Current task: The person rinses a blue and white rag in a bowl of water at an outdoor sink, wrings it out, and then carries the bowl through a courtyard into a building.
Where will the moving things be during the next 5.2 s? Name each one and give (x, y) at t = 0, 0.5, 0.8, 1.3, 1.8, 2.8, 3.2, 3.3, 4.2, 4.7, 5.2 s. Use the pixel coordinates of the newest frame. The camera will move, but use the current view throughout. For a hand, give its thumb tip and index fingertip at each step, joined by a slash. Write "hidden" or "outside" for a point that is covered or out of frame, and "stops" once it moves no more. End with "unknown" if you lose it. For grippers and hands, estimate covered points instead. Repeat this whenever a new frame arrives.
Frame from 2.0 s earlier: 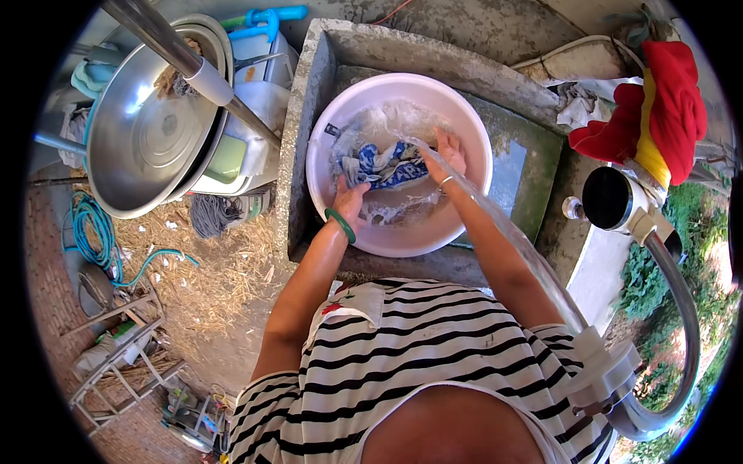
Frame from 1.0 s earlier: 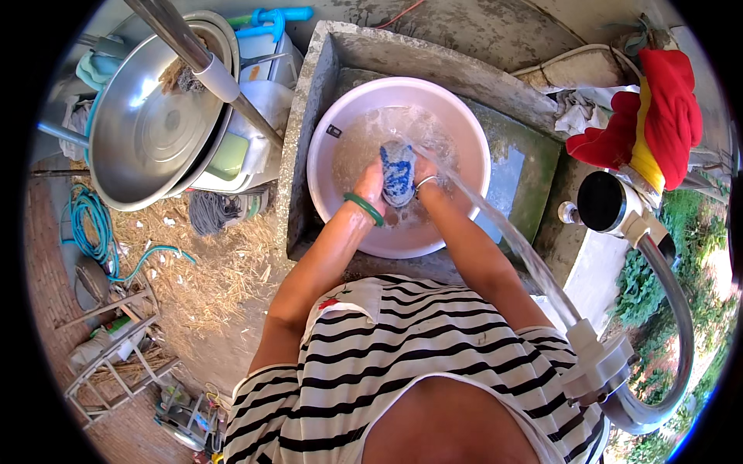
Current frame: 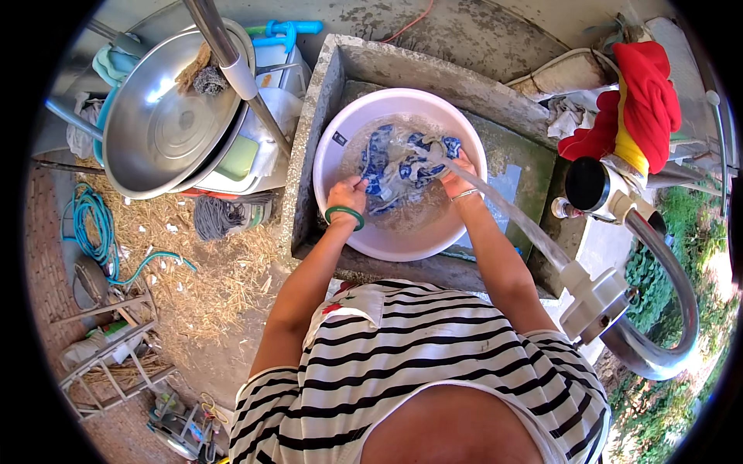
blue and white rag: (402, 162) (382, 152) (393, 180) (364, 189) (383, 160) (349, 181) (393, 174) (405, 181) (354, 183) (398, 185) (381, 169)
left hand: (368, 180)/(361, 180) (263, 146)/(272, 138) (351, 184)/(334, 178) (343, 153)/(370, 165) (379, 147)/(388, 148) (346, 142)/(365, 151) (376, 158)/(388, 159) (395, 157)/(401, 164) (358, 156)/(371, 155) (390, 158)/(395, 161) (364, 160)/(355, 171)
right hand: (447, 161)/(449, 142) (476, 163)/(471, 140) (443, 161)/(443, 151) (363, 204)/(369, 194) (379, 157)/(384, 160) (332, 210)/(333, 199) (390, 148)/(391, 157) (399, 153)/(399, 163) (330, 211)/(336, 204) (402, 160)/(401, 162) (405, 165)/(420, 161)

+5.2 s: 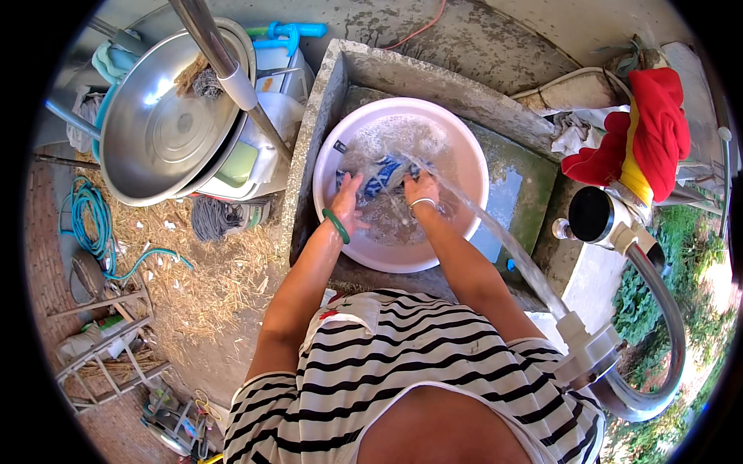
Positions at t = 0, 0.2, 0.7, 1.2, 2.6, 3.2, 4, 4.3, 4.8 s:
blue and white rag: (378, 179) (354, 184) (383, 190) (392, 167) (388, 214) (395, 198) (414, 196) (410, 201) (401, 209)
left hand: (362, 172)/(353, 180) (343, 154)/(369, 166) (367, 164)/(384, 167) (366, 168)/(359, 156) (376, 159)/(406, 179) (368, 190)/(394, 191) (423, 237)/(392, 197) (424, 234)/(386, 176) (389, 206)/(416, 204)
right hand: (403, 174)/(418, 170) (352, 201)/(355, 187) (380, 157)/(387, 167) (429, 166)/(435, 174) (404, 237)/(394, 221) (421, 165)/(403, 162) (410, 165)/(404, 175) (415, 167)/(414, 170) (435, 164)/(412, 145)

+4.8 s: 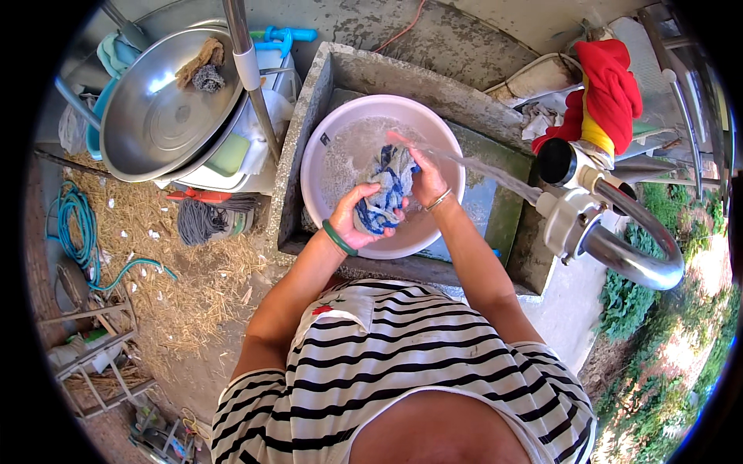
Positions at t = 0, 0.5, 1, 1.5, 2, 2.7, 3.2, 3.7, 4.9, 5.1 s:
blue and white rag: (385, 189) (397, 207) (399, 216) (400, 192) (403, 192) (389, 201) (370, 217) (377, 221) (382, 234) (383, 235)
left hand: (375, 183)/(400, 184) (394, 193)/(414, 207) (415, 212)/(411, 212) (390, 188)/(421, 203) (368, 199)/(423, 209) (403, 224)/(380, 205) (378, 200)/(388, 214) (372, 197)/(407, 207) (398, 227)/(381, 226) (399, 228)/(381, 224)
right hand: (416, 146)/(394, 134) (386, 158)/(379, 149) (384, 176)/(378, 171) (445, 139)/(378, 138) (414, 138)/(406, 151) (376, 173)/(379, 181) (368, 183)/(363, 184) (416, 140)/(366, 133) (383, 178)/(371, 173) (384, 179)/(374, 175)

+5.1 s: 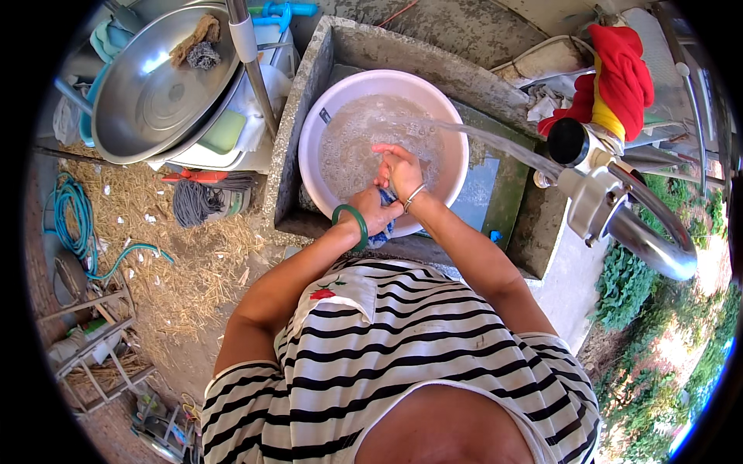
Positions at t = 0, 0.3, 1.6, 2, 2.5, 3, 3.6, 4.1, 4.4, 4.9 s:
blue and white rag: (384, 213) (388, 198) (351, 186) (439, 218) (506, 248) stops
pink plastic basin: (384, 153) (384, 153) (384, 153) (384, 153) (369, 140) (394, 136) (436, 154) (445, 144) (449, 130) (431, 131)
black faucet lever handle: (636, 182) (636, 182) (630, 214) (636, 220) stops
left hand: (400, 206)/(382, 202) (400, 205)/(376, 192) (363, 183)/(360, 174) (420, 216)/(419, 192) (310, 162)/(302, 163) (331, 144)/(330, 129) (419, 127)/(413, 126) (412, 135)/(399, 139) (410, 147)/(402, 151) (364, 132)/(353, 137)
right hand: (386, 155)/(375, 151) (395, 153)/(385, 152) (610, 216)/(634, 201) (446, 222)/(441, 202) (514, 251)/(512, 239) stops

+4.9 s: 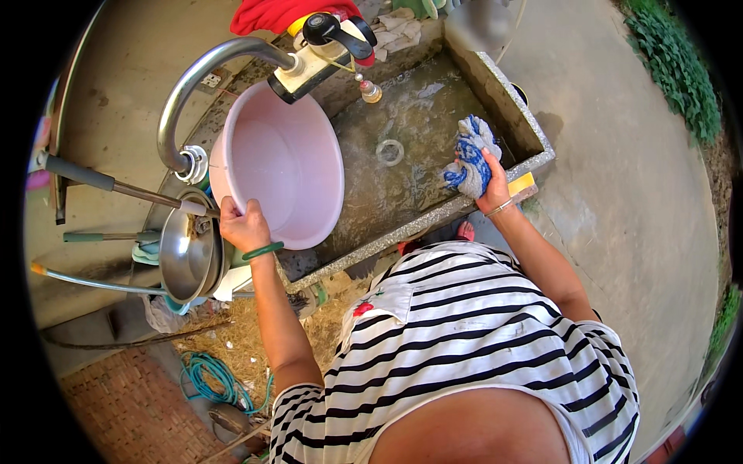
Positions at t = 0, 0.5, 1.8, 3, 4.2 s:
blue and white rag: (471, 157) (472, 156) (469, 161) (609, 187) (653, 276)
pink plastic basin: (277, 166) (327, 170) (350, 168) stops
black faucet lever handle: (339, 35) (339, 35) outside (340, 15) (340, 15)
left hand: (250, 202)/(245, 209) (287, 216)/(280, 213) (384, 24)/outside (570, 186)/(579, 167) (653, 147)/(653, 148)
right hand: (485, 150)/(469, 145) (490, 147)/(471, 142) (486, 152)/(467, 146) (650, 193)/(643, 222) (685, 365)/(684, 349)

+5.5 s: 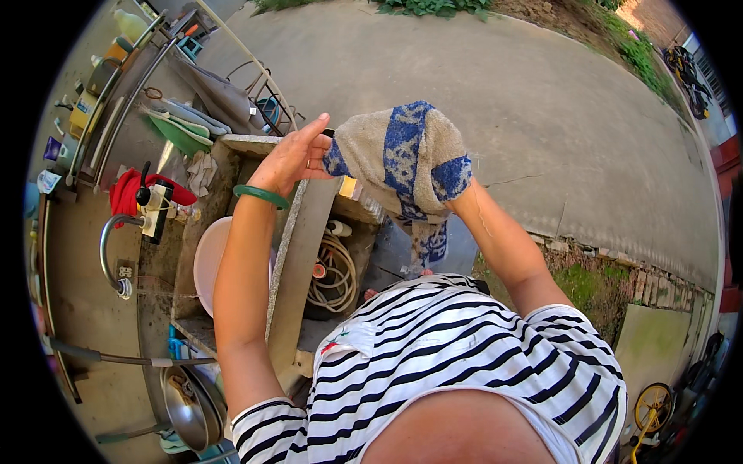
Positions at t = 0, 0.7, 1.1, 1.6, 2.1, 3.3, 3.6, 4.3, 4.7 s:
blue and white rag: (402, 166) (358, 187) (353, 162) (343, 105) (388, 91) (359, 104) (337, 118) (275, 239) (213, 324)
left hand: (328, 114)/(345, 145) (303, 123)/(312, 111) (252, 134)/(262, 116) (256, 96)/(260, 79) (350, 101)/(349, 95) (234, 79)/(283, 82) (231, 99)/(279, 88) (254, 249)/(263, 228) (202, 352)/(198, 329)
right hand: (404, 133)/(395, 118) (376, 175)/(356, 163) (448, 153)/(422, 146) (431, 57)/(404, 54) (436, 32)/(399, 2) (451, 9)/(423, 13) (420, 27)/(394, 30) (341, 210)/(310, 193) (363, 207)/(352, 212)

